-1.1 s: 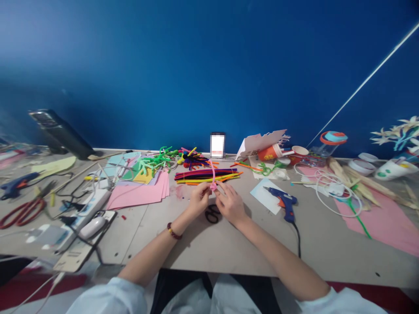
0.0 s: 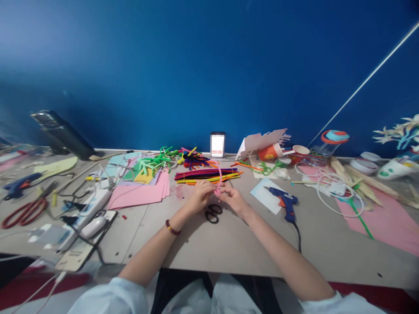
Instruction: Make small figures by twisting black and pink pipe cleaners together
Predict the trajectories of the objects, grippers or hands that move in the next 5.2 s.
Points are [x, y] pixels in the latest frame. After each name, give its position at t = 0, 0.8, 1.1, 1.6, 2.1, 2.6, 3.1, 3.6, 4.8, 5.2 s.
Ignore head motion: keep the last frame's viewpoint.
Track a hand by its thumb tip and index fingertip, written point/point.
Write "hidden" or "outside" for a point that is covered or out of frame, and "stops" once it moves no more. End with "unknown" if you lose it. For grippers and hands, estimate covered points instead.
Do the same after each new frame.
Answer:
left hand: [214, 191]/[217, 194] [215, 191]/[220, 194] [215, 191]/[219, 190] [215, 191]/[219, 193] [214, 190]/[216, 189] [216, 189]/[215, 189] [216, 191]/[215, 190] [215, 191]/[218, 191] [217, 191]/[217, 189] [222, 192]/[223, 196]
right hand: [217, 195]/[216, 196] [220, 192]/[219, 194] [221, 190]/[220, 191] [221, 188]/[220, 188] [224, 187]/[219, 188] [220, 191]/[218, 190] [222, 189]/[221, 190] [220, 190]/[220, 190] [222, 190]/[222, 190] [224, 186]/[224, 188]

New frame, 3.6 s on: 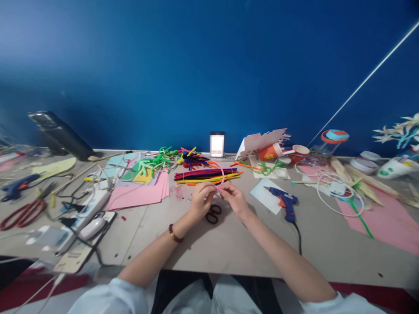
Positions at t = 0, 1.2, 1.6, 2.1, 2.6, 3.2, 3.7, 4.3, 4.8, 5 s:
left hand: [214, 191]/[217, 191] [217, 192]/[216, 189] [222, 192]/[223, 197] [220, 190]/[221, 194] [222, 192]/[223, 196] [223, 194]/[222, 198] [218, 189]/[217, 193] [220, 191]/[219, 195] [218, 189]/[217, 193] [216, 188]/[216, 192]
right hand: [220, 191]/[220, 191] [222, 190]/[222, 190] [224, 187]/[224, 188] [226, 187]/[224, 181] [226, 189]/[222, 188] [225, 189]/[224, 188] [222, 190]/[220, 187] [223, 188]/[221, 189] [226, 187]/[224, 187] [225, 186]/[223, 186]

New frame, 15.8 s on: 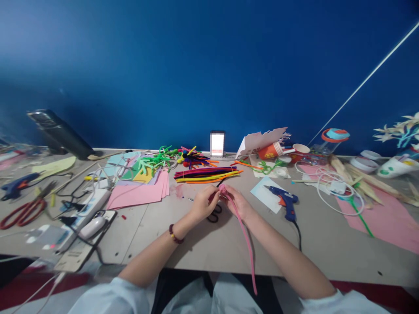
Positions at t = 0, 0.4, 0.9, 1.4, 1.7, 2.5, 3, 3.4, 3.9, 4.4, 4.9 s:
pink pipe cleaner figure: [223, 189] [223, 189] [219, 186] [223, 188] [223, 189] [223, 191] [223, 190] [221, 191] [220, 192] [219, 191] [210, 193]
left hand: [220, 194]/[222, 195] [219, 193]/[221, 195] [218, 187]/[219, 194] [223, 191]/[222, 198] [224, 192]/[223, 198] [224, 193]/[224, 199] [222, 192]/[223, 198] [220, 192]/[222, 196] [220, 193]/[223, 196] [220, 191]/[223, 193] [210, 193]/[211, 198]
right hand: [225, 186]/[223, 189] [226, 186]/[225, 188] [227, 184]/[226, 184] [224, 188]/[222, 185] [225, 188]/[222, 187] [225, 190]/[223, 189] [225, 189]/[223, 187] [224, 189]/[220, 190] [220, 192]/[221, 193] [224, 187]/[220, 187] [217, 196]/[215, 194]

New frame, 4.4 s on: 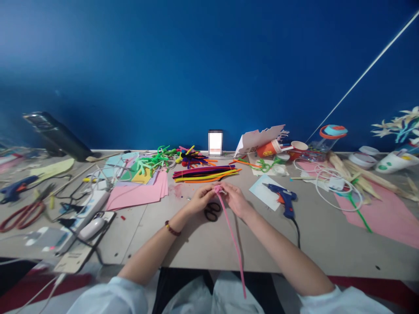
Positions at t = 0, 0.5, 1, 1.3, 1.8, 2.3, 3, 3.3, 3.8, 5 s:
pink pipe cleaner figure: [217, 190] [208, 193] [208, 198] [211, 195] [218, 187] [217, 186] [219, 187] stops
left hand: [217, 190]/[221, 192] [208, 192]/[209, 197] [207, 194]/[207, 202] [212, 193]/[211, 198] [219, 189]/[219, 195] [217, 187]/[217, 196] [218, 189]/[215, 199] [219, 187]/[218, 197] [219, 187]/[219, 196] [218, 190]/[215, 200]
right hand: [222, 186]/[218, 186] [215, 195]/[213, 193] [213, 199]/[210, 198] [216, 196]/[214, 197] [221, 188]/[219, 189] [224, 184]/[222, 185] [223, 184]/[223, 189] [222, 185]/[225, 190] [223, 184]/[225, 190] [224, 184]/[221, 187]

